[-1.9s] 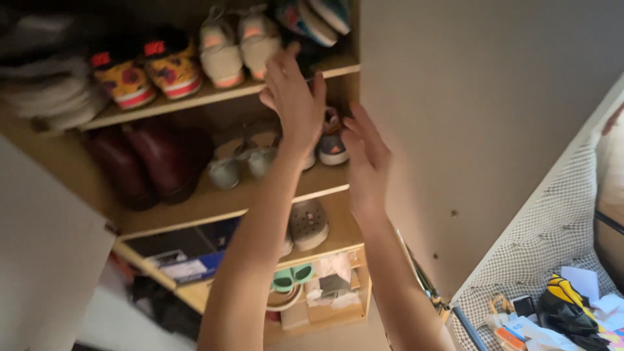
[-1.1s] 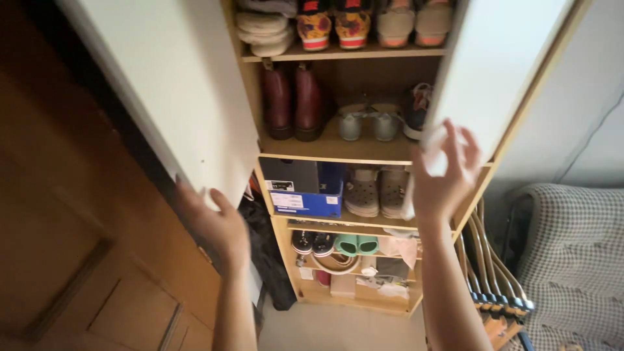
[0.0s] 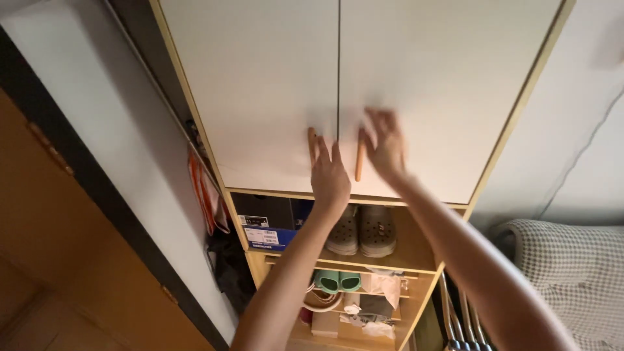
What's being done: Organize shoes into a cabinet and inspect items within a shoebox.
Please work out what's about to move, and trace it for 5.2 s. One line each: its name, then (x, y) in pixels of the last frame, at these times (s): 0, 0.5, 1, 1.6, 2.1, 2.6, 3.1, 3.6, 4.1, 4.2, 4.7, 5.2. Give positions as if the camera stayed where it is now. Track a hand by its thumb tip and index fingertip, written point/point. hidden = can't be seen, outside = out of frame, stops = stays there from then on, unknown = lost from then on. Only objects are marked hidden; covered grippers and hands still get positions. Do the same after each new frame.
white left cabinet door: (261, 93) (291, 115) (291, 115) (291, 115) (291, 115) (291, 115) (291, 115) (291, 115) (291, 115) (291, 115) hidden hidden
white right cabinet door: (439, 98) (431, 132) (431, 132) (431, 132) (431, 132) (431, 132) (431, 132) (431, 132) (431, 132) (431, 132) hidden hidden
loose wooden door handle: (312, 148) (312, 148) (312, 148) (312, 148) (312, 148) (312, 148) (312, 148) (353, 157) hidden hidden hidden hidden
thin flat board: hidden (145, 28) (270, 16) (276, 17) (261, 21) hidden hidden hidden hidden hidden hidden hidden
left hand: (333, 163)/(329, 137) (197, 58)/(186, 16) (181, 26)/(181, 27) (196, 36)/(201, 28) (213, 32)/outside (226, 75)/(210, 46) (342, 163)/(331, 142) (347, 165)/(347, 152) (332, 311)/(314, 287) outside/(315, 336) outside outside
right hand: (365, 130)/(366, 106) (327, 27)/(311, 13) unknown

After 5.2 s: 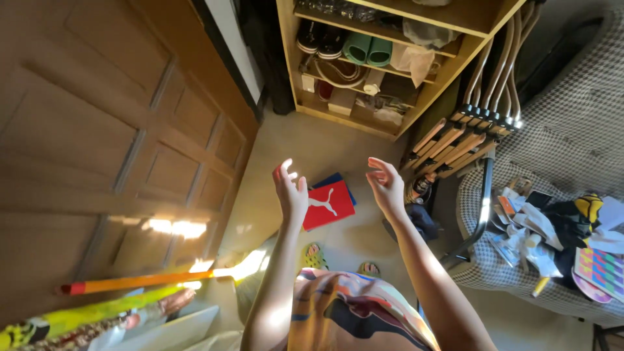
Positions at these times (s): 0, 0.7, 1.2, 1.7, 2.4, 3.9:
red Puma shoebox: (327, 205) (327, 205) (327, 205) (327, 205) (301, 192) (403, 114)
blue Adidas shoebox: (331, 181) (331, 181) (331, 181) (331, 181) (331, 181) (328, 150)
left hand: (303, 178)/(290, 160) (318, 227)/(303, 212) (288, 213)/(274, 200) (268, 206)/(259, 199) (282, 199)/(279, 196) (319, 181)/(313, 172)
right hand: (368, 174)/(371, 159) (385, 216)/(384, 199) (351, 198)/(348, 184) (326, 182)/(327, 178) (333, 183)/(327, 191) (345, 183)/(349, 178)

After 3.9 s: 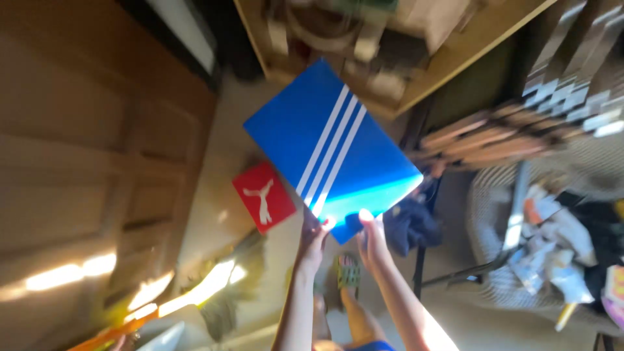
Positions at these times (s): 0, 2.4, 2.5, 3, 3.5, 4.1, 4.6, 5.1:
blue Adidas shoebox: (331, 151) outside outside outside outside hidden hidden outside
left hand: (324, 221)/(311, 196) outside outside unknown
right hand: (366, 216)/(370, 200) outside outside outside outside outside unknown

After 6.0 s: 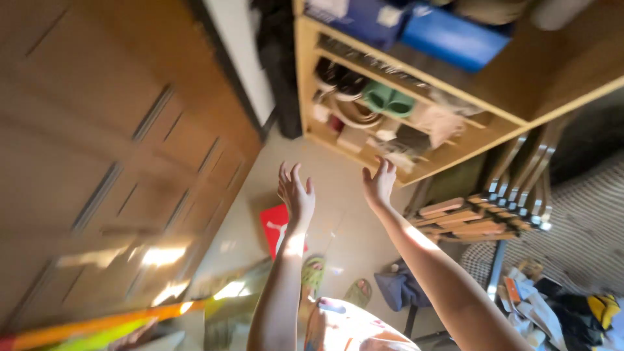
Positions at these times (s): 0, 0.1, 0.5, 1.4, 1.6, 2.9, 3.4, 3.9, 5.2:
red Puma shoebox: (281, 230) (281, 230) (281, 230) (275, 218) (289, 213) outside outside outside outside
left hand: (311, 178)/(298, 164) (289, 195)/(277, 183) (257, 232)/(242, 223) (259, 238)/(250, 234) (270, 236)/(260, 225) (609, 289)/(523, 204) outside outside outside
right hand: (365, 169)/(378, 155) (343, 180)/(352, 168) (304, 216)/(308, 215) (290, 234)/(288, 235) (311, 238)/(304, 238) (612, 260)/outside outside outside outside

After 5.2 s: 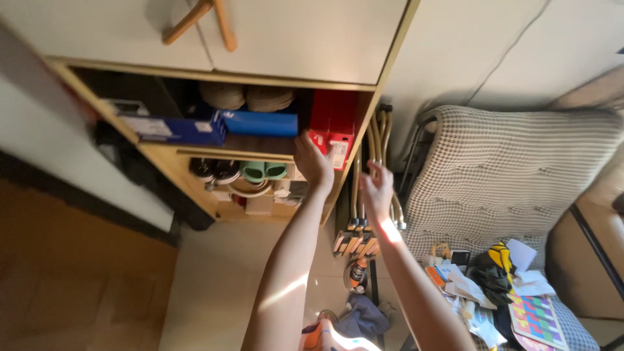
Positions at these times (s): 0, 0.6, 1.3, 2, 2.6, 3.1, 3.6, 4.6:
red Puma shoebox: (331, 129) (321, 199) outside outside outside outside outside outside
left hand: (334, 145)/(308, 131) (324, 241)/(318, 221) outside outside outside outside outside outside
right hand: (363, 175)/(369, 162) (354, 191)/(355, 185) outside outside outside outside outside outside

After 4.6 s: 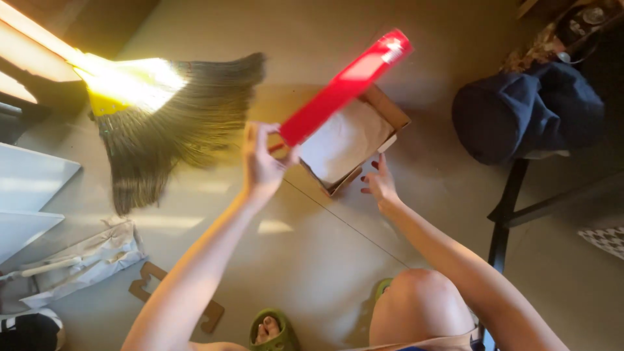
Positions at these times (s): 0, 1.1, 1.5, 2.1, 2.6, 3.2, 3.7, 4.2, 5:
white tissue paper: (346, 141) (364, 149) (380, 133) (366, 153) (408, 161) stops
Engrave-It pen package: hidden hidden hidden hidden outside outside outside (516, 157) (406, 134)
left hand: (298, 145)/(278, 130) (353, 185)/(354, 163) (349, 138)/(347, 134) (359, 181)/(362, 173) (612, 181)/outside outside outside (475, 159)/(479, 138) (401, 131)/(399, 111)
right hand: (365, 177)/(381, 150) (372, 191)/(395, 156) (369, 191)/(393, 157) (392, 190)/(417, 158) outside outside outside (515, 173)/(547, 158) (413, 147)/(423, 129)

